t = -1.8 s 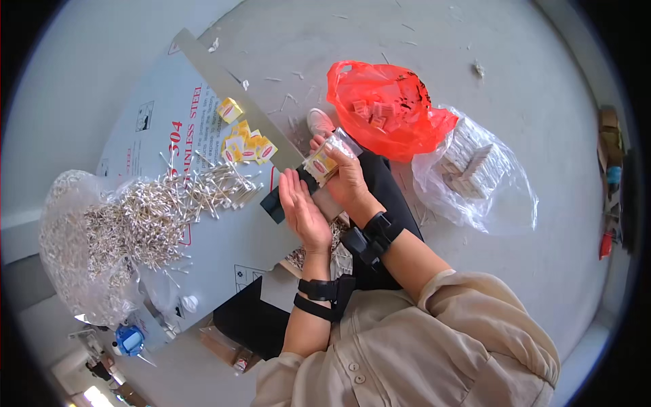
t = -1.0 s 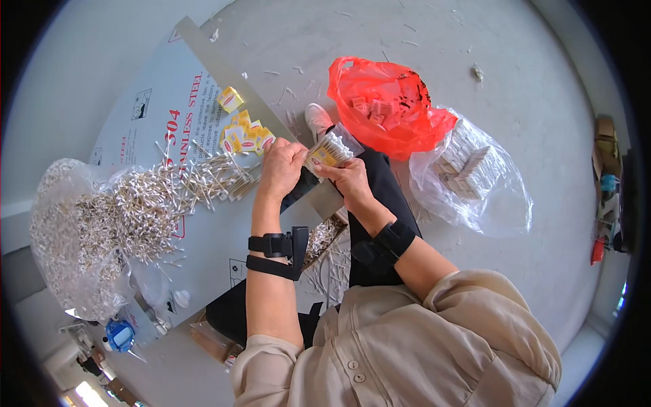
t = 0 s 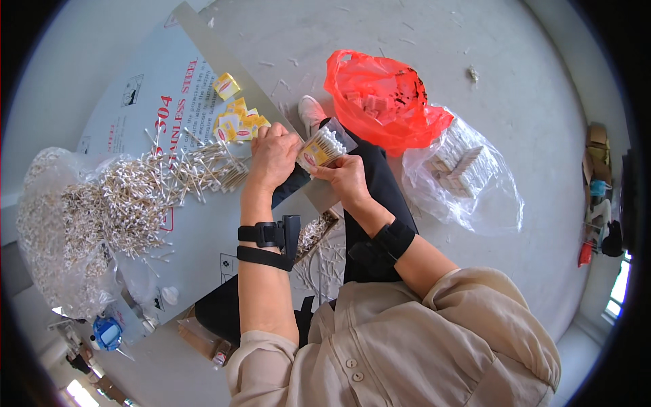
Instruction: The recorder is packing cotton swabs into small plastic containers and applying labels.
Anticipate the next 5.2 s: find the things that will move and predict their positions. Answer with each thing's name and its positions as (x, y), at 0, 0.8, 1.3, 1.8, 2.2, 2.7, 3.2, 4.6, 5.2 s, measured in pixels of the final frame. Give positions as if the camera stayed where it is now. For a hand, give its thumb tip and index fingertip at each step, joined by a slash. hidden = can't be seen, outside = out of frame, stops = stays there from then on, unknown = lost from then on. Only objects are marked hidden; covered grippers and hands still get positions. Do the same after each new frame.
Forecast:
left hand: (299, 146)/(297, 147) (296, 149)/(293, 150) (294, 150)/(292, 150) (284, 169)/(269, 151) (289, 175)/(276, 157) (293, 171)/(277, 148) (287, 167)/(279, 153) (280, 170)/(284, 158) (287, 178)/(291, 169)
right hand: (311, 168)/(315, 167) (314, 143)/(320, 124) (330, 143)/(339, 120) (321, 140)/(326, 127) (318, 143)/(318, 136) (313, 147)/(314, 136) (313, 147)/(315, 138) stops

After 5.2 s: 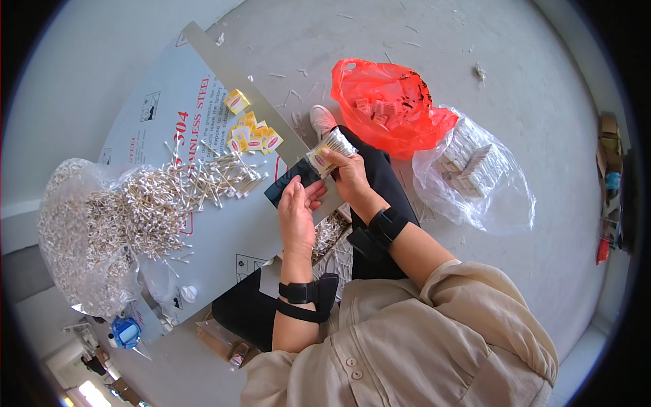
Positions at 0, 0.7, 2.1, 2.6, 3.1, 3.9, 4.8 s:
clear cotton swab packet with yellow label: (332, 153) (331, 151) (332, 150) (332, 150) (332, 151) (335, 148) (325, 204)
left hand: (295, 182)/(300, 175) (299, 180)/(305, 170) (305, 182)/(306, 171) (294, 192)/(290, 178) (291, 176)/(285, 162) (297, 178)/(290, 166) (308, 224)/(307, 207)
right hand: (324, 151)/(325, 144) (324, 153)/(324, 148) (323, 155)/(323, 151) (334, 164)/(332, 163) (331, 139)/(329, 133) (331, 138)/(332, 131) (321, 179)/(317, 182)

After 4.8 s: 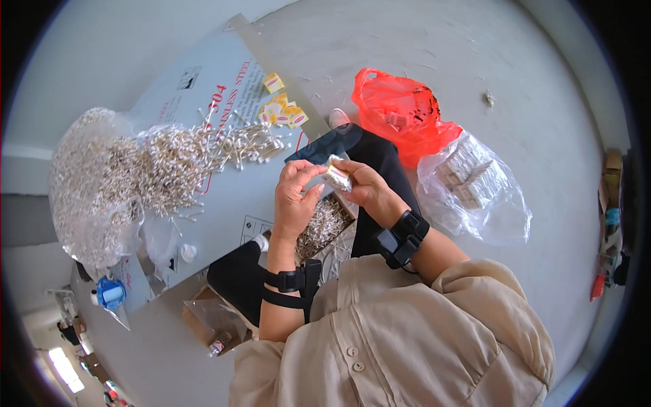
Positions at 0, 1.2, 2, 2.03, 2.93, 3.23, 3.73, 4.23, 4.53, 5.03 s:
clear cotton swab packet with yellow label: (337, 176) (302, 194) (303, 192) (302, 190) (303, 192) (303, 190) (299, 189) stops
left hand: (321, 187)/(323, 169) (301, 191)/(295, 190) (303, 194)/(299, 189) (301, 196)/(298, 190) (299, 190)/(293, 187) (302, 188)/(297, 183) (297, 199)/(292, 197) (296, 198)/(291, 198) (301, 197)/(296, 196) (292, 198)/(286, 196)
right hand: (335, 158)/(332, 161) (309, 192)/(313, 186) (311, 193)/(309, 185) (310, 192)/(308, 184) (308, 185)/(313, 182) (307, 183)/(312, 180) (310, 189)/(307, 182) (313, 193)/(312, 189) (309, 194)/(307, 191) (308, 190)/(310, 186)

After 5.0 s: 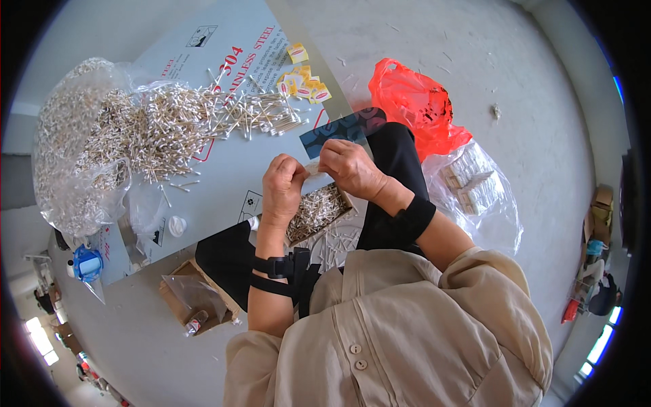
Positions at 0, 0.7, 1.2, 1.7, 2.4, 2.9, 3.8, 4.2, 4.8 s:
clear cotton swab packet with yellow label: (312, 169) (310, 166) (309, 166) (306, 159) (307, 160) (305, 165) (301, 158) (308, 195) (298, 197)
left hand: (305, 175)/(299, 172) (299, 165)/(300, 164) (297, 164)/(300, 161) (300, 160)/(300, 156) (302, 156)/(297, 158) (306, 164)/(298, 163) (308, 188)/(293, 177) (299, 193)/(297, 190) (328, 200)/(309, 181)
right hand: (325, 169)/(329, 165) (319, 166)/(321, 161) (316, 160)/(319, 154) (314, 161)/(311, 154) (313, 156)/(316, 152) (312, 161)/(315, 157) (319, 173)/(320, 178) (317, 187)/(312, 187) (313, 186)/(312, 192)

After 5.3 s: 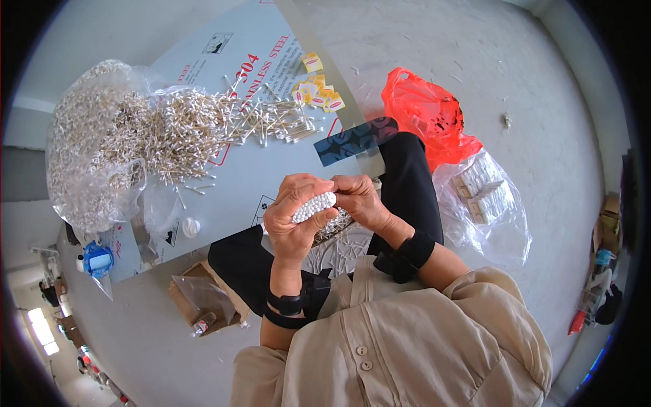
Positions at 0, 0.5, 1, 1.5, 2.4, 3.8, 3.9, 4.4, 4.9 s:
clear cotton swab packet with yellow label: (314, 207) (310, 206) (314, 176) (316, 175) (314, 185) (303, 192) (302, 190) (313, 181) (305, 183)
left hand: (343, 213)/(328, 188) (341, 206)/(326, 188) (291, 189)/(277, 171) (336, 204)/(319, 170) (310, 197)/(310, 193) (297, 189)/(297, 189) (296, 189)/(296, 188) (297, 187)/(296, 185) (291, 188)/(289, 185)
right hand: (325, 195)/(323, 200) (323, 198)/(322, 202) (327, 190)/(327, 195) (329, 190)/(329, 198) (328, 186)/(327, 193) (306, 188)/(309, 182) (307, 187)/(310, 181) (331, 173)/(332, 170) (318, 177)/(315, 167)

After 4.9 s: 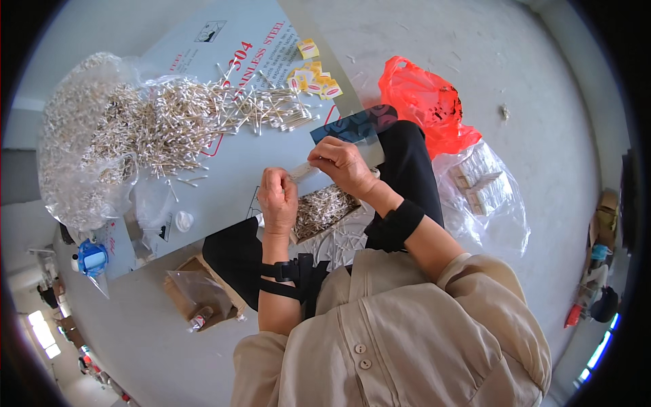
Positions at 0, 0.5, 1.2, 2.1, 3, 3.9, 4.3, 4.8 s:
clear cotton swab packet with yellow label: (302, 173) hidden hidden hidden (293, 204) (295, 246) (304, 241) (297, 227)
left hand: (287, 179)/(285, 176) (294, 178)/(292, 173) (318, 163)/(300, 149) (301, 191)/(285, 188) (291, 221)/(286, 202) (322, 252)/(302, 235) (333, 250)/(311, 232) (318, 239)/(297, 217)
right hand: (315, 166)/(313, 156) (303, 181)/(309, 172) (315, 158)/(319, 150) (334, 171)/(336, 163) (313, 225)/(318, 211) (307, 239)/(300, 229) (317, 230)/(305, 217) (312, 234)/(304, 224)

